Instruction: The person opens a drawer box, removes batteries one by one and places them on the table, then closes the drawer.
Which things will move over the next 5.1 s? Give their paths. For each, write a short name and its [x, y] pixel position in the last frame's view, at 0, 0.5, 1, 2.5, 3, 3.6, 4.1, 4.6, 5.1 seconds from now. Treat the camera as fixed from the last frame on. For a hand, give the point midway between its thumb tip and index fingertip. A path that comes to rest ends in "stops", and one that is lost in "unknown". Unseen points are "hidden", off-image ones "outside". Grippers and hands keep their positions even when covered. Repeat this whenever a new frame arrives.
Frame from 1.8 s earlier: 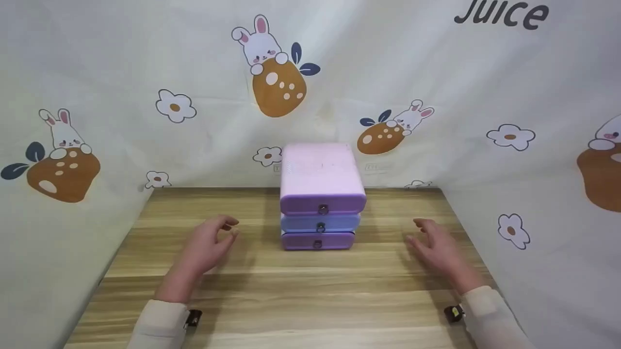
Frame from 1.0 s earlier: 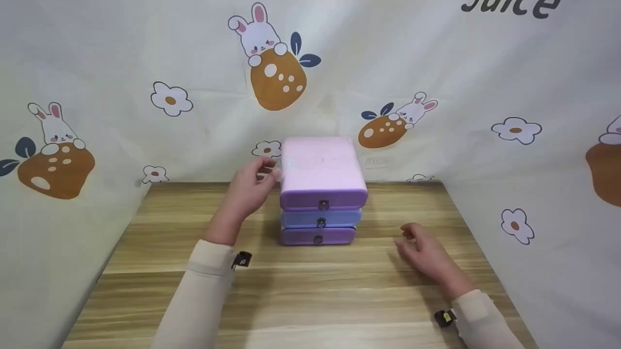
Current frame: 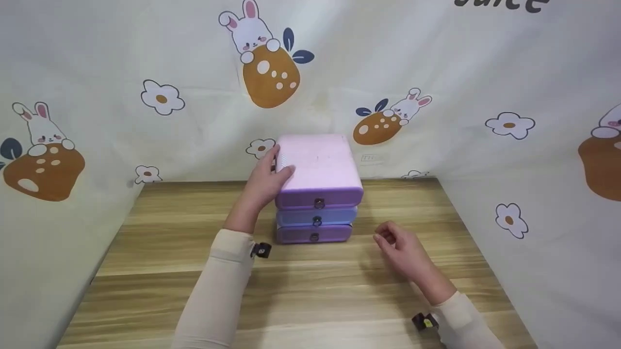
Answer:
purple drawer with ring pull: [319, 199] [319, 199] [318, 198] [320, 205] [321, 215] [322, 224] [323, 228] stops
right hand: [370, 238] [328, 219] [315, 213] [315, 222] [317, 235] [320, 251] [322, 259] [322, 265] [324, 270]

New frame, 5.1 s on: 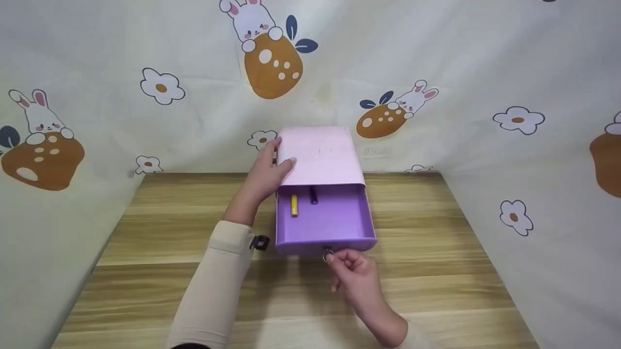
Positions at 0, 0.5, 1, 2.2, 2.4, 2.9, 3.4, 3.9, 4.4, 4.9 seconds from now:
yellow battery: [294, 206] [294, 206] [294, 206] [294, 206] [294, 206] [284, 220] [287, 219] [291, 214] [293, 196] [315, 185]
right hand: [324, 264] [347, 259] [319, 212] [286, 222] [288, 221] [285, 225] [287, 224] [291, 226] [297, 209] [317, 196]

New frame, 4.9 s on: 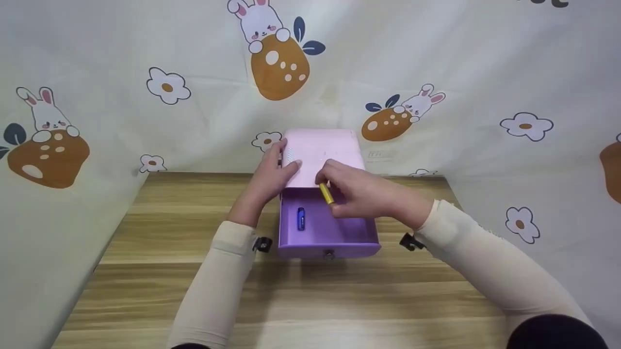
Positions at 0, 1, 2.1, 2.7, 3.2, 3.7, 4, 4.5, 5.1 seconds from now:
yellow battery: [326, 193] [379, 162] [397, 164] [386, 183] [381, 197] [379, 203] stops
right hand: [321, 199] [373, 169] [392, 169] [381, 187] [375, 200] [376, 207] [374, 208] [374, 208] [374, 198]

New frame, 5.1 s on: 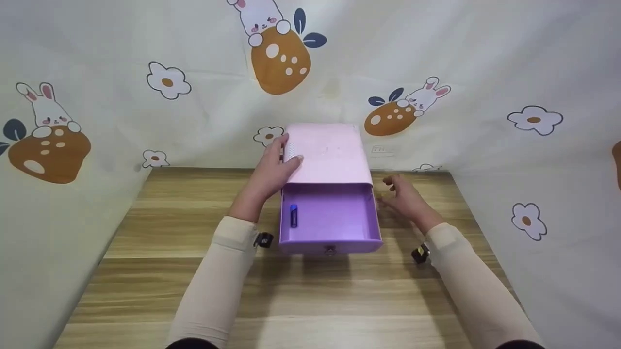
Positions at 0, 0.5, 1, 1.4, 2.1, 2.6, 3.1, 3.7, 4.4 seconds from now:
blue and black battery: [294, 215] [294, 215] [294, 215] [294, 215] [294, 215] [293, 219] [294, 219] [300, 215] [339, 180]
right hand: [377, 193] [376, 167] [337, 181] [308, 194] [290, 207] [289, 219] [289, 218] [295, 219] [333, 186]

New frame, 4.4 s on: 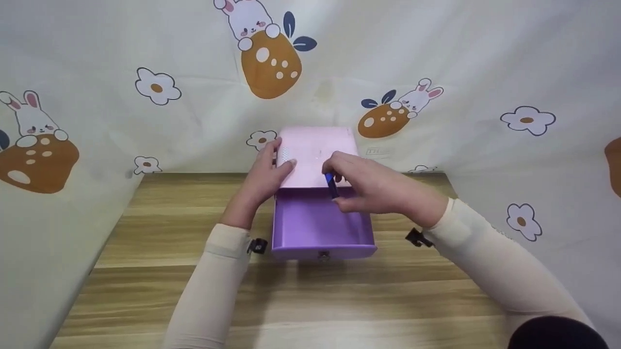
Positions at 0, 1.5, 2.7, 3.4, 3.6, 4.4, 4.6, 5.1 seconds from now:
blue and black battery: [332, 185] [402, 160] [394, 177] [390, 190] [389, 192] [386, 199] stops
right hand: [326, 191] [394, 167] [388, 182] [383, 195] [383, 197] [380, 204] stops

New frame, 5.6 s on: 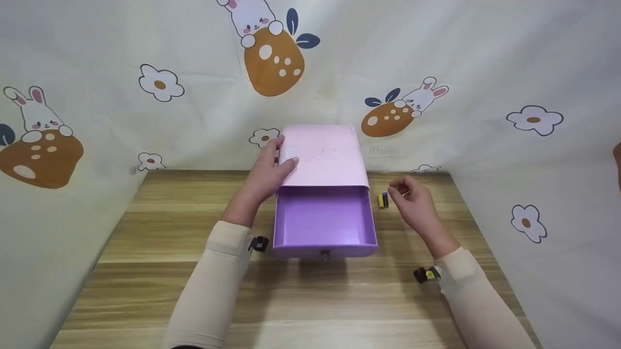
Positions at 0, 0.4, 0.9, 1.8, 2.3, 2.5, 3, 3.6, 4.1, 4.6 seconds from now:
purple drawer with ring pull: [324, 228] [324, 228] [325, 228] [325, 224] [323, 217] [323, 213] [323, 202] [323, 195] stops
right hand: [387, 192] [382, 227] [366, 249] [370, 239] [365, 225] [364, 217] [362, 201] [364, 194] [363, 192] [343, 224]

